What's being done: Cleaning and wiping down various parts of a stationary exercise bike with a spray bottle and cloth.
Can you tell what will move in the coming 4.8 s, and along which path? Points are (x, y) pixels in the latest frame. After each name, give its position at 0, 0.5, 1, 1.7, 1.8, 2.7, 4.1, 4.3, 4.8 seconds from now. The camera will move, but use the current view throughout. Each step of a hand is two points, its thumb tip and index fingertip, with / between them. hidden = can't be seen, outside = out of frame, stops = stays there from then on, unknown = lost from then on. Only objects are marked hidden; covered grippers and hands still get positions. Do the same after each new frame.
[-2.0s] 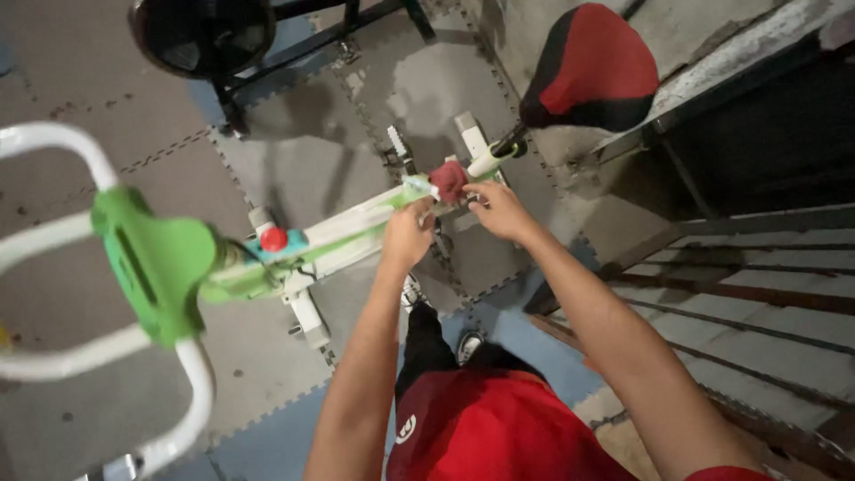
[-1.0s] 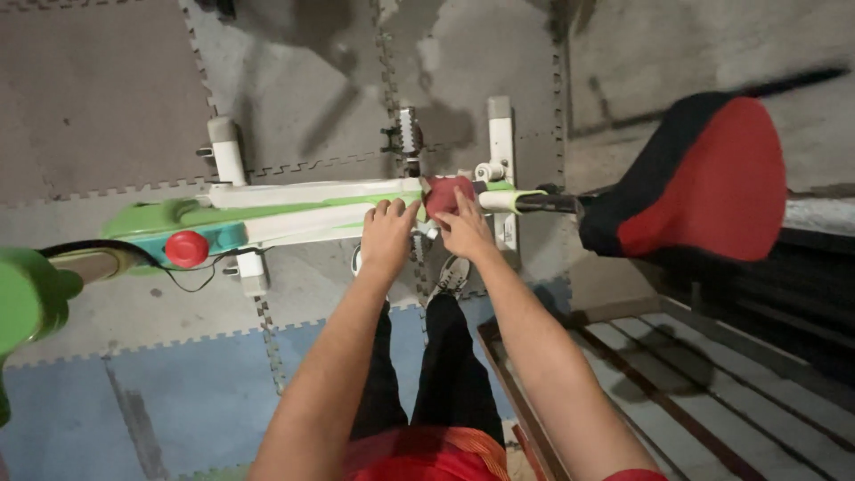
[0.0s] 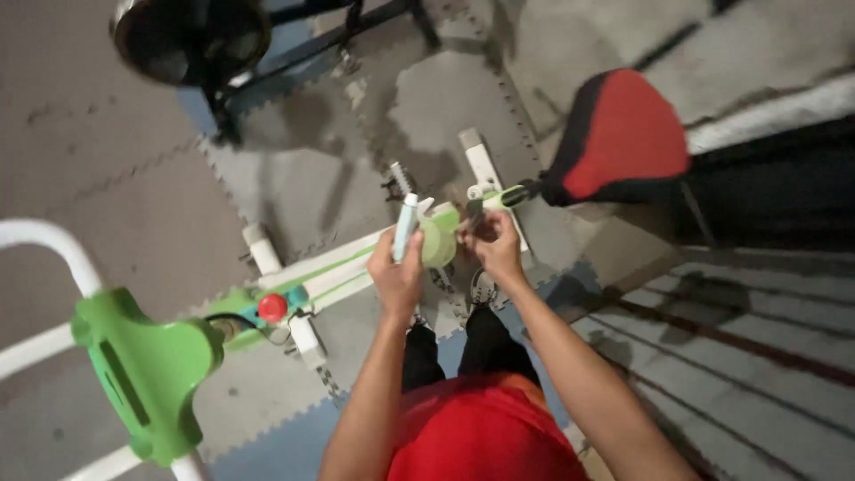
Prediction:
spray bottle with pale blue trigger head: (422, 238) (481, 287) (615, 240) (580, 242) (576, 242) (565, 245) (557, 243) (560, 244) (556, 251)
red and grey cleaning cloth: (477, 224) (547, 272) (724, 146) (637, 183) (628, 175) (609, 113) (593, 103) (606, 158) (582, 158)
left hand: (416, 236)/(412, 229) (476, 269)/(474, 232) (636, 203)/(620, 193) (587, 218)/(579, 193) (584, 221)/(577, 196) (572, 224)/(572, 205) (565, 228)/(553, 191) (558, 228)/(556, 198) (557, 234)/(554, 205)
right hand: (465, 235)/(478, 219) (556, 264)/(549, 254) (728, 137)/(725, 129) (621, 217)/(612, 178) (614, 198)/(609, 162) (596, 122)/(596, 119) (581, 111)/(589, 107) (569, 183)/(575, 184) (571, 157)/(578, 163)

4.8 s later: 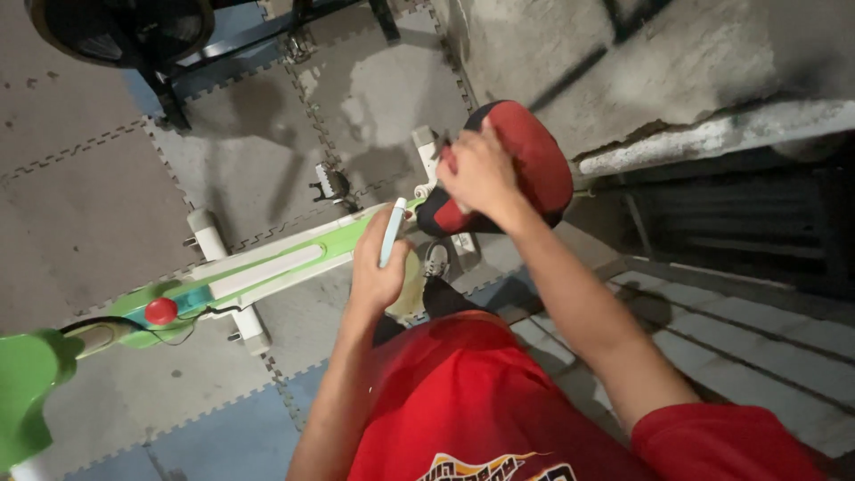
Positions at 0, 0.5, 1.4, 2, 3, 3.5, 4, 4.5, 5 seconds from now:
spray bottle with pale blue trigger head: (401, 262) (371, 272) (411, 256) (444, 252) (445, 247) (389, 252) (314, 253) (303, 269) (337, 245)
red and grey cleaning cloth: (452, 163) (427, 223) (503, 215) (492, 131) (501, 125) (519, 229) (415, 193) (421, 225) (418, 214)
left hand: (402, 244)/(403, 214) (380, 255)/(391, 220) (424, 249)/(433, 214) (455, 241)/(456, 215) (460, 230)/(460, 206) (391, 234)/(394, 205) (320, 217)/(322, 172) (312, 248)/(318, 235) (346, 235)/(342, 210)
right hand: (443, 161)/(458, 167) (434, 247)/(425, 215) (484, 226)/(510, 202) (497, 112)/(483, 123) (497, 110)/(491, 129) (515, 222)/(509, 229) (405, 206)/(411, 178) (414, 232)/(420, 232) (411, 216)/(424, 210)

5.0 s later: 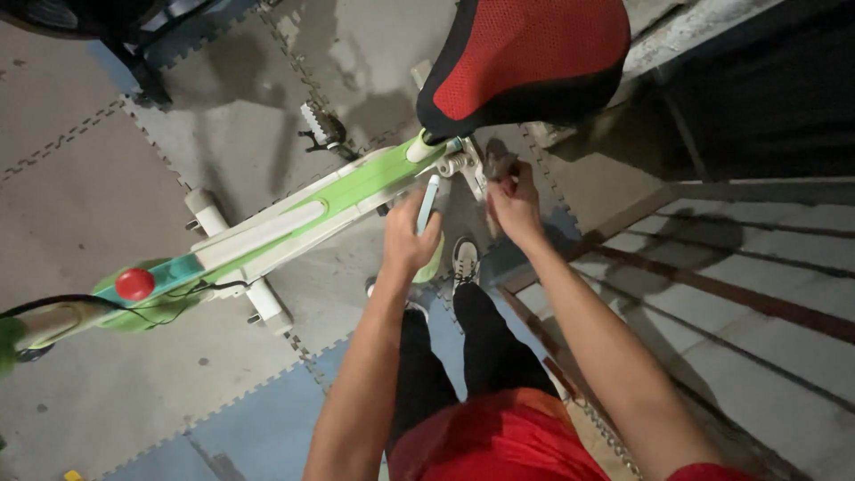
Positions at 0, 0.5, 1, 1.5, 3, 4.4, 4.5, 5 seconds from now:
spray bottle with pale blue trigger head: (427, 230) (431, 233) (426, 236) (428, 240) (453, 223) (422, 212) (419, 211) (419, 205)
red and grey cleaning cloth: (500, 176) (434, 131) (435, 123) (442, 132) (495, 87) (467, 96) (460, 96) (447, 111)
left hand: (436, 216)/(424, 190) (435, 221)/(432, 205) (427, 223)/(426, 199) (429, 227)/(429, 203) (459, 216)/(462, 190) (432, 211)/(425, 187) (427, 210)/(422, 186) (428, 202)/(415, 179)
right hand: (493, 180)/(504, 170) (444, 128)/(446, 126) (440, 121)/(442, 122) (449, 129)/(447, 135) (500, 81)/(490, 90) (441, 119)/(446, 106) (445, 129)/(439, 109) (447, 148)/(435, 126)

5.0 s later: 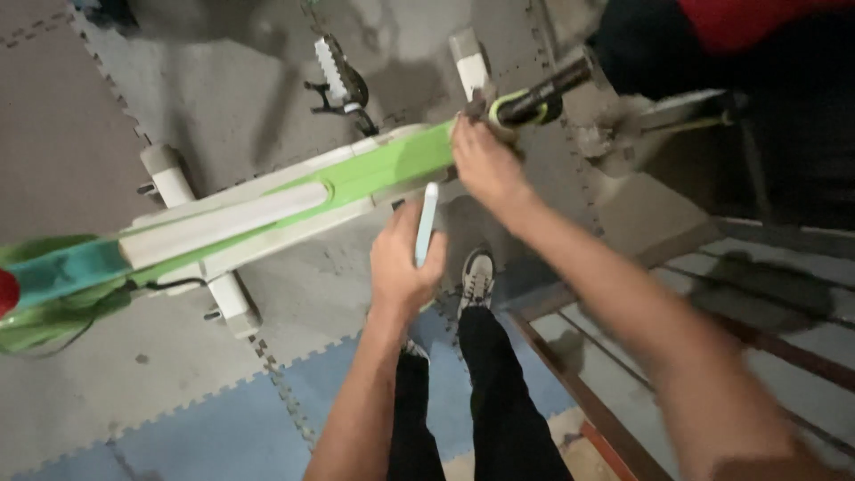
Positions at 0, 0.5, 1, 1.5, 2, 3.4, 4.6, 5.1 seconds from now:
spray bottle with pale blue trigger head: (426, 234) (420, 234) (426, 229) (438, 223) (447, 226) (548, 202) (549, 212) (520, 228)
red and grey cleaning cloth: (476, 112) (463, 123) (499, 76) (536, 143) (486, 124) hidden (547, 133) (540, 151)
left hand: (439, 232)/(427, 199) (431, 231)/(422, 200) (439, 231)/(428, 195) (450, 224)/(443, 195) (460, 224)/(453, 196) (563, 202)/(548, 174) (563, 213)/(549, 182) (534, 218)/(518, 190)
right hand: (467, 157)/(458, 127) (472, 162)/(469, 132) (473, 94)/(483, 78) (543, 158)/(540, 152) (508, 127)/(532, 119) (550, 93)/(554, 79) (555, 108)/(550, 86) (530, 157)/(546, 135)

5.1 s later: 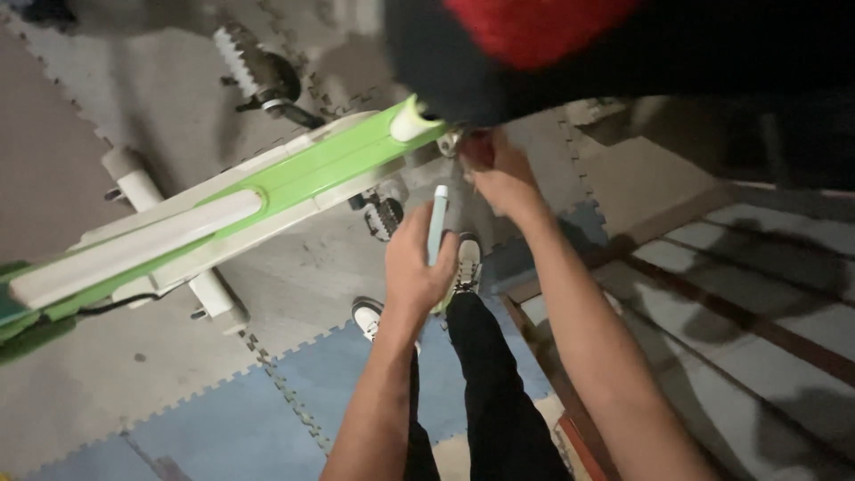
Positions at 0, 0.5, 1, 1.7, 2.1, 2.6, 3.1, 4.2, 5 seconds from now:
spray bottle with pale blue trigger head: (438, 246) (377, 272) (337, 301) (288, 324) (239, 338) (154, 381) (109, 412) (118, 420) (285, 319)
red and grey cleaning cloth: (476, 150) (433, 181) (326, 162) (321, 154) (297, 170) (218, 208) (177, 223) (277, 183) (386, 132)
left hand: (453, 234)/(436, 202) (383, 246)/(374, 231) (337, 283)/(324, 262) (284, 305)/(279, 287) (232, 323)/(226, 300) (143, 366)/(138, 340) (101, 397)/(90, 372) (120, 408)/(106, 386) (295, 314)/(274, 284)
right hand: (463, 157)/(483, 130) (424, 191)/(429, 163) (308, 176)/(318, 147) (300, 169)/(307, 140) (315, 195)/(297, 184) (218, 220)/(215, 193) (209, 237)/(152, 231) (304, 195)/(267, 200) (383, 152)/(386, 116)

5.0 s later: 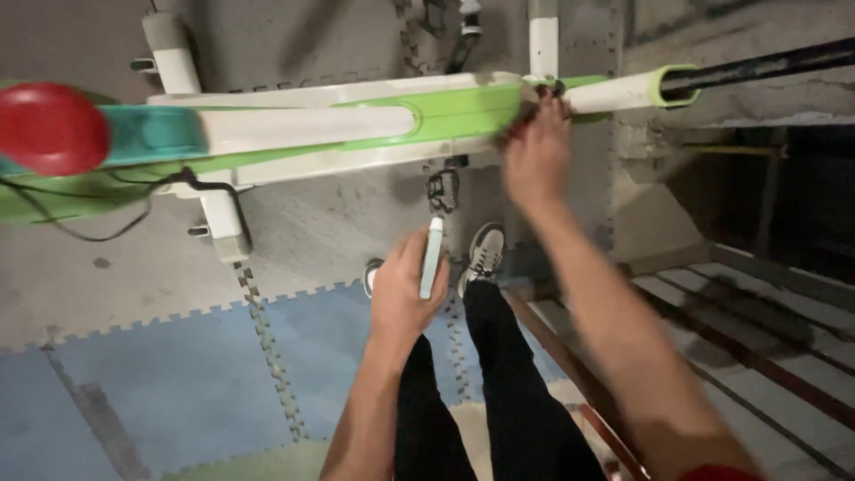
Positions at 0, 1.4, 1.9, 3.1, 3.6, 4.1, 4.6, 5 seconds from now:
spray bottle with pale blue trigger head: (432, 263) (485, 261) (450, 274) (335, 291) (277, 288) (269, 292) (246, 297) (318, 291)
red and grey cleaning cloth: (532, 114) (513, 156) (493, 160) (385, 166) (228, 165) (386, 161) (184, 178) (414, 157)
left hand: (443, 261)/(430, 226) (491, 256)/(480, 227) (458, 270)/(445, 240) (342, 280)/(329, 265) (281, 278)/(263, 262) (269, 284)/(259, 267) (249, 289)/(238, 272) (321, 284)/(313, 267)
right hand: (520, 131)/(539, 99) (505, 172)/(510, 159) (482, 188)/(487, 159) (392, 184)/(377, 174) (252, 180)/(214, 169) (403, 180)/(368, 172) (222, 183)/(172, 176) (443, 177)/(393, 171)

